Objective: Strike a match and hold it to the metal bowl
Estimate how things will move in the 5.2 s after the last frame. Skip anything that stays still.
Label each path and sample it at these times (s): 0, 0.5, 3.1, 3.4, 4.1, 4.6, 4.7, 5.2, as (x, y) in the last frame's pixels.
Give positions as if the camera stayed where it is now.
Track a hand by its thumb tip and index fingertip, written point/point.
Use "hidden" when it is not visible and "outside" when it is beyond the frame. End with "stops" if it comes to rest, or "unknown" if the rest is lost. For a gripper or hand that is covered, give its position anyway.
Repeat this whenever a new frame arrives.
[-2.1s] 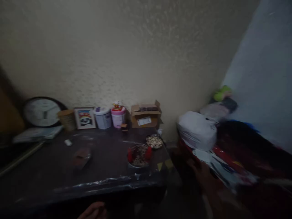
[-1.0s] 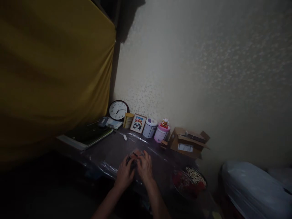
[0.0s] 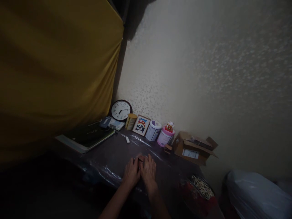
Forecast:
small reddish-brown matchbox: (140, 161) (140, 162) (157, 217) outside outside outside stops
left hand: (139, 167)/(138, 157) (140, 166)/(138, 159) (156, 213)/(160, 207) outside/(167, 212) outside/(170, 218) outside outside outside/(172, 218)
right hand: (143, 163)/(143, 158) (144, 162)/(143, 159) outside/(160, 205) outside/(167, 218) outside outside outside outside

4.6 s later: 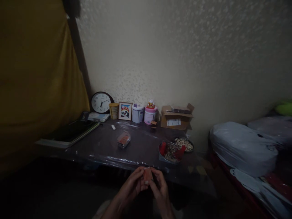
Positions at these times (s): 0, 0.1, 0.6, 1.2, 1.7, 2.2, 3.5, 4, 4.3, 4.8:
small reddish-brown matchbox: (148, 175) (148, 175) (148, 176) (146, 183) (145, 185) (145, 187) (144, 190) (144, 190) (144, 189) (144, 186)
left hand: (145, 170)/(148, 170) (144, 170)/(148, 169) (144, 171)/(149, 168) (146, 173)/(152, 173) (145, 178)/(148, 180) (137, 189)/(143, 179) unknown
right hand: (150, 180)/(150, 171) (150, 180)/(150, 172) (151, 180)/(150, 170) (154, 177)/(151, 177) (153, 183)/(149, 185) (153, 185)/(149, 185) (152, 189)/(150, 192) (152, 191)/(150, 193) (152, 189)/(152, 191) (156, 187)/(156, 188)

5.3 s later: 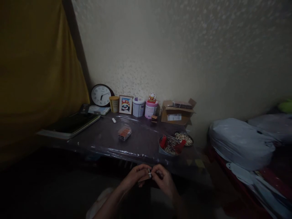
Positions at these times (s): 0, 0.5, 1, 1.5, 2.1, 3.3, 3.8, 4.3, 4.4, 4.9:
small reddish-brown matchbox: (145, 176) (143, 172) (142, 170) (142, 170) (148, 166) (155, 165) (148, 166) (134, 172) stops
wooden matchstick: (152, 173) (157, 166) (159, 165) (152, 164) (153, 162) (160, 165) (170, 155) (173, 152) (174, 151) (172, 145)
left hand: (149, 170)/(151, 170) (145, 164)/(148, 165) (145, 162)/(146, 166) (144, 159)/(144, 167) (146, 166)/(148, 159) (150, 162)/(150, 159) (145, 165)/(145, 162) (134, 170)/(135, 169) stops
right hand: (153, 173)/(153, 175) (161, 165)/(162, 167) (160, 166)/(159, 163) (154, 165)/(153, 165) (157, 166)/(154, 165) (166, 170)/(162, 166) (176, 160)/(173, 159) unknown

